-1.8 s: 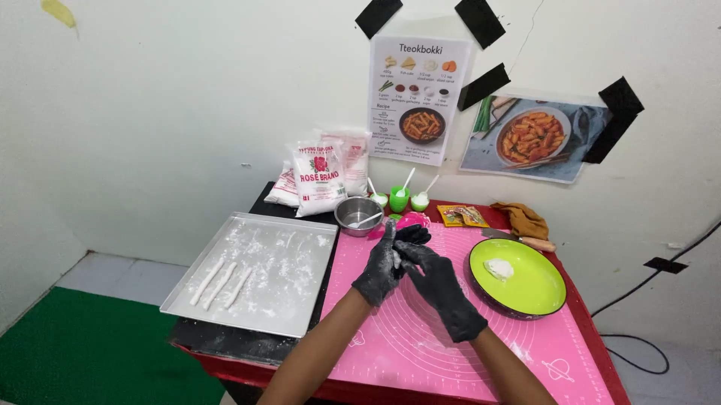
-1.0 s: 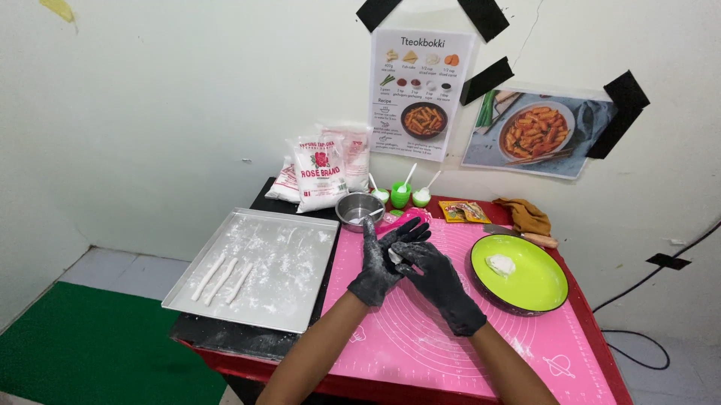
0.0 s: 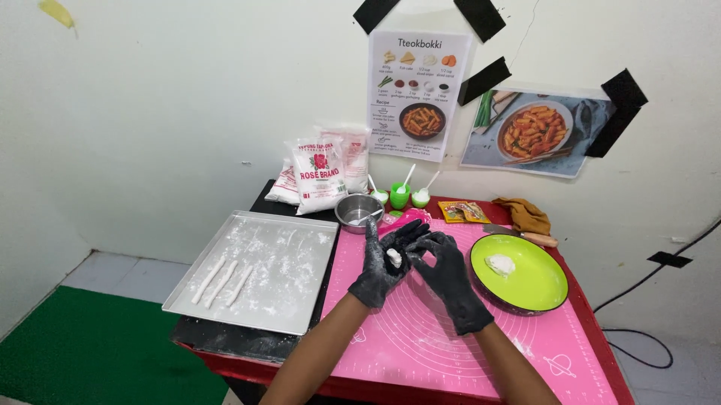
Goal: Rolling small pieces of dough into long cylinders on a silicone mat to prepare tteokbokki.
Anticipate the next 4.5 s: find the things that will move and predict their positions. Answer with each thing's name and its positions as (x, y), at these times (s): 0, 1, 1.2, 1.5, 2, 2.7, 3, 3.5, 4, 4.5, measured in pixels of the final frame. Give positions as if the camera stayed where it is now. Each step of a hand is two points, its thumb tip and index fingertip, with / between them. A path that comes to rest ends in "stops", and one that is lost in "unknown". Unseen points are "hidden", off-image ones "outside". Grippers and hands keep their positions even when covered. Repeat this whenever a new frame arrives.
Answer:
left hand: (384, 214)/(423, 222) (360, 215)/(420, 214) (358, 218)/(411, 216) (367, 219)/(426, 218) (364, 220)/(418, 217) (369, 216)/(425, 219) (377, 214)/(423, 217) (385, 216)/(400, 216) (355, 219)/(395, 215) (357, 217)/(403, 213)
right hand: (410, 258)/(412, 249) (401, 263)/(395, 247) (400, 263)/(400, 246) (398, 259)/(397, 246) (396, 270)/(388, 260) (396, 267)/(398, 258) (396, 263)/(392, 253) (408, 251)/(406, 242) (398, 249)/(398, 243) (439, 233)/(439, 257)

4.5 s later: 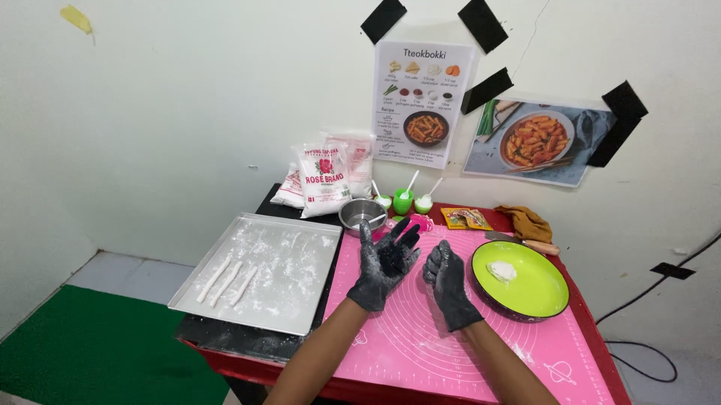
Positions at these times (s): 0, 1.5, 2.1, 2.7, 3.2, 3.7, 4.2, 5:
small white dough piece: hidden hidden (426, 322) hidden hidden (440, 245) (436, 247) (449, 250)
left hand: (362, 222)/(407, 219) (375, 223)/(404, 219) (372, 220)/(399, 216) (371, 218)/(399, 217) (370, 217)/(398, 217) (371, 216)/(398, 216) (373, 217)/(398, 217) (377, 219)/(400, 218)
right hand: (442, 239)/(442, 264) (421, 315)/(409, 306) (424, 318)/(417, 314) (446, 232)/(443, 249) (453, 231)/(455, 253) (437, 239)/(428, 229) (450, 238)/(430, 237) (447, 236)/(443, 245)

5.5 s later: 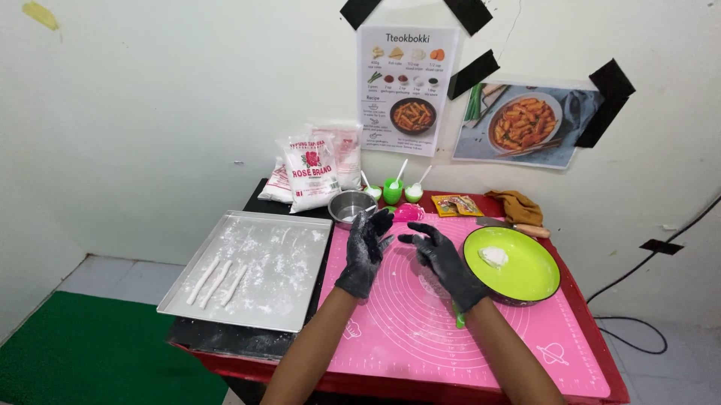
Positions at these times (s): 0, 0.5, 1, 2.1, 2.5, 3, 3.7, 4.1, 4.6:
small white dough piece: (415, 254) (390, 271) (394, 263) (422, 246) hidden hidden hidden (424, 246) (411, 250)
right hand: (410, 238)/(409, 222) (393, 274)/(387, 266) (388, 263)/(397, 266) (425, 228)/(410, 237) (418, 235)/(412, 237) (415, 241)/(410, 234) (426, 233)/(425, 250) (424, 227)/(413, 238) (406, 242)/(398, 232)

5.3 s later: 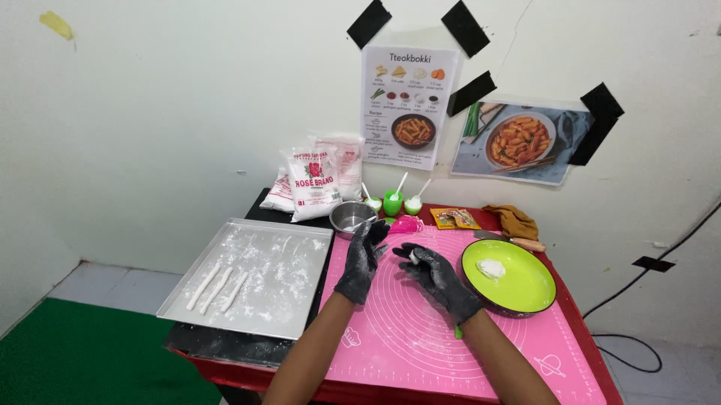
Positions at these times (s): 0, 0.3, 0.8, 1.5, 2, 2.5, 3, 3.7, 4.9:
small white dough piece: (413, 258) (418, 257) (424, 255) (431, 257) (423, 257) (415, 258) hidden hidden hidden
left hand: (367, 222)/(381, 219) (370, 223)/(383, 220) (371, 222)/(383, 219) (372, 223)/(383, 220) (372, 223)/(384, 220) (366, 223)/(385, 221) (420, 256)/(415, 243) (378, 235)/(380, 228) (383, 236)/(405, 227)
right hand: (411, 251)/(403, 244) (431, 240)/(435, 258) (427, 237)/(412, 246) (426, 237)/(425, 257) (436, 237)/(424, 252) (413, 250)/(407, 240) (425, 241)/(405, 250) (411, 247)/(401, 256) (435, 238)/(434, 261)

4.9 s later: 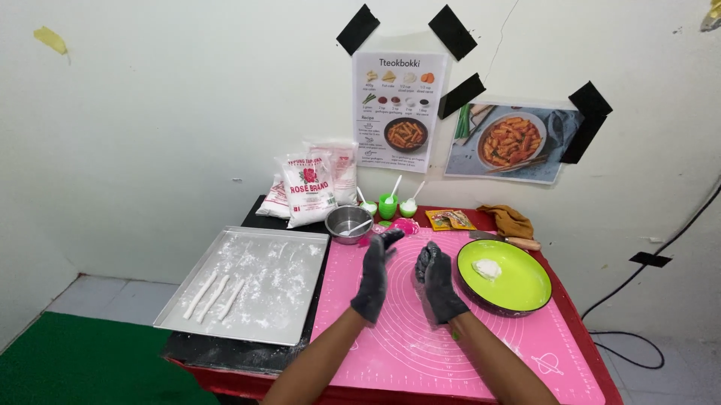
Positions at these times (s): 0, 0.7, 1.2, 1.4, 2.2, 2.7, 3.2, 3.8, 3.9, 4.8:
small white dough piece: hidden hidden (374, 257) (382, 262) (379, 256) (382, 252) (317, 230) (315, 229) (314, 230) (322, 231)
white plastic spoon: (357, 227) (357, 227) (357, 227) (357, 227) (357, 227) (357, 227) (354, 225) hidden hidden (329, 221)
left hand: (377, 238)/(399, 228) (379, 230)/(384, 246) (370, 227)/(381, 243) (377, 230)/(398, 234) (374, 229)/(397, 239) (344, 224)/(396, 219) (275, 224)/(316, 202) (273, 226)/(311, 204) (274, 226)/(311, 205) (280, 222)/(320, 205)
right hand: (430, 239)/(429, 262) (398, 251)/(411, 263) (392, 261)/(391, 253) (379, 260)/(380, 256) (386, 251)/(388, 254) (384, 243)/(384, 248) (364, 222)/(363, 218) (349, 206)/(349, 200) (349, 205)/(349, 199) (336, 212)/(340, 211)

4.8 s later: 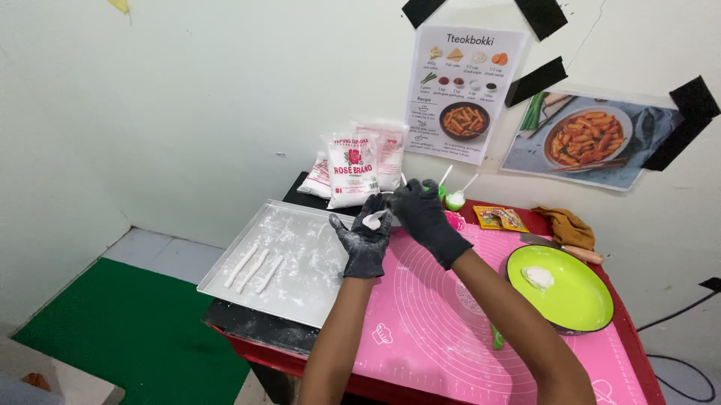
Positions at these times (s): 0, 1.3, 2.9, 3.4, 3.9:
small white dough piece: (372, 223) hidden (455, 249) (434, 246) (414, 243)
white plastic spoon: (381, 213) (404, 218) stops
left hand: (330, 209)/(372, 194) (388, 213)/(405, 229) (400, 222)/(439, 218) (449, 243)/(448, 236) (401, 210)/(422, 228)
right hand: (390, 204)/(394, 203) (448, 241)/(436, 250) (467, 240)/(451, 237) (455, 247)/(437, 251) (463, 239)/(449, 233)

